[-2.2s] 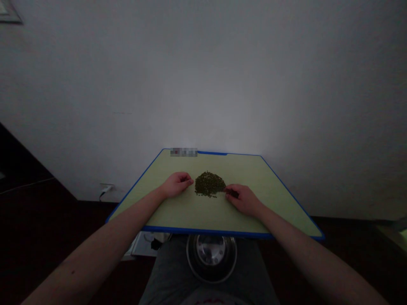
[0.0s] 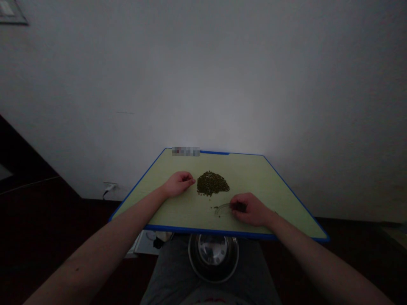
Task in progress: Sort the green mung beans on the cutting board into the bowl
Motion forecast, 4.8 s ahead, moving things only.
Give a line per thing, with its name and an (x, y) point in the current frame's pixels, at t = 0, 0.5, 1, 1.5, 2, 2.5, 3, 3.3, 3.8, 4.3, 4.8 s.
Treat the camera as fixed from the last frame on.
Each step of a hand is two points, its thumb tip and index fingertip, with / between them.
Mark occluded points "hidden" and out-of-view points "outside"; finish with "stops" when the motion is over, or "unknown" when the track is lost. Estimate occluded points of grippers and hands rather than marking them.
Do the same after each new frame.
small knife with dark handle: (225, 207) (224, 219) (223, 220) (229, 203) (226, 204) (225, 216) (225, 221) (225, 206) (222, 201) (219, 204) (221, 214)
right hand: (237, 212)/(233, 211) (238, 226)/(234, 223) (236, 227)/(233, 225) (241, 208)/(238, 208) (237, 211)/(234, 210) (239, 222)/(234, 220) (239, 226)/(235, 225) (236, 212)/(233, 211) (233, 209)/(230, 208) (231, 210)/(226, 208) (233, 220)/(228, 218)

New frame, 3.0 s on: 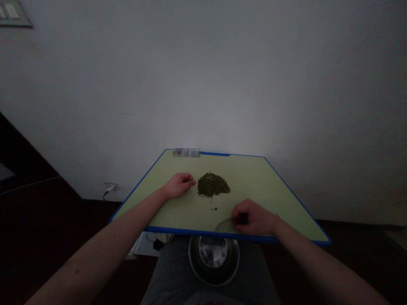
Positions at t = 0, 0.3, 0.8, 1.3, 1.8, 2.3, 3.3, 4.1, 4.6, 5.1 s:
small knife with dark handle: (226, 223) (226, 208) (223, 203) (220, 206) (221, 216) (223, 221) (225, 222) (227, 199) (226, 201) (224, 208)
right hand: (240, 228)/(236, 227) (237, 214)/(234, 213) (234, 211)/(231, 210) (231, 212)/(227, 210) (234, 222)/(229, 220) (237, 227)/(231, 224) (238, 226)/(232, 224) (238, 205)/(234, 204) (238, 207)/(233, 206) (235, 213)/(231, 212)

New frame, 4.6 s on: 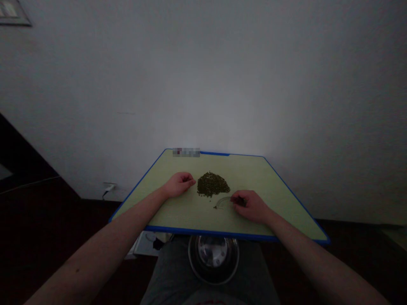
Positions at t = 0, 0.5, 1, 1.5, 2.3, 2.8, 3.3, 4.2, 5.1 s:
small knife with dark handle: (226, 200) (224, 207) (223, 216) (224, 219) (224, 200) (224, 206) (224, 216) (226, 221) (222, 203)
right hand: (237, 206)/(233, 205) (234, 212)/(231, 211) (236, 222)/(232, 219) (237, 224)/(234, 222) (235, 206)/(231, 204) (234, 212)/(231, 209) (237, 222)/(234, 220) (238, 226)/(235, 225) (233, 209)/(229, 207)

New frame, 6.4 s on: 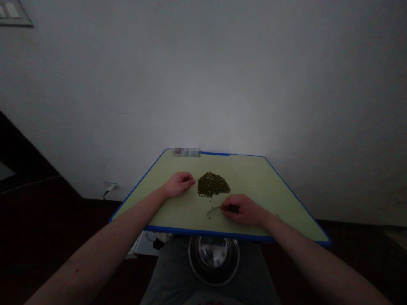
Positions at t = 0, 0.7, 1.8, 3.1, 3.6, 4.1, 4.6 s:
small knife with dark handle: (217, 209) (220, 221) (218, 194) (219, 221) (220, 220) (219, 195) (216, 202)
right hand: (227, 213)/(224, 212) (232, 223)/(228, 222) (229, 198)/(225, 198) (233, 224)/(228, 223) (233, 225)/(229, 224) (229, 199)/(224, 198) (226, 205)/(222, 204)

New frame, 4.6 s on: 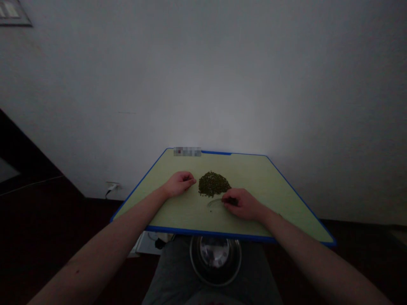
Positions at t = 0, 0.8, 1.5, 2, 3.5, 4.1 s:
small knife with dark handle: (218, 202) (220, 217) (222, 221) (223, 222) (218, 197) (219, 209)
right hand: (228, 205)/(224, 204) (233, 222)/(229, 220) (235, 226)/(231, 225) (236, 227)/(232, 225) (229, 201)/(224, 199) (231, 213)/(227, 211)

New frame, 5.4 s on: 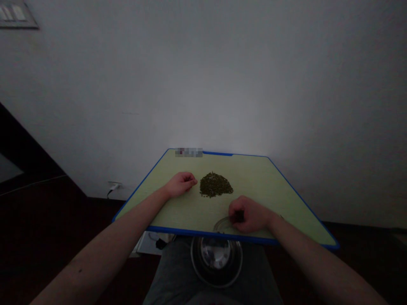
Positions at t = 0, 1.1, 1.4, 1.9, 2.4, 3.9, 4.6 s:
small knife with dark handle: (224, 221) (231, 221) (232, 204) (230, 181) (228, 191) (221, 195) (222, 197)
right hand: (238, 226)/(234, 225) (243, 229)/(242, 228) (243, 210)/(242, 210) (239, 185)/(234, 183) (236, 197)/(230, 193) (232, 199)/(224, 195) (233, 201)/(225, 197)

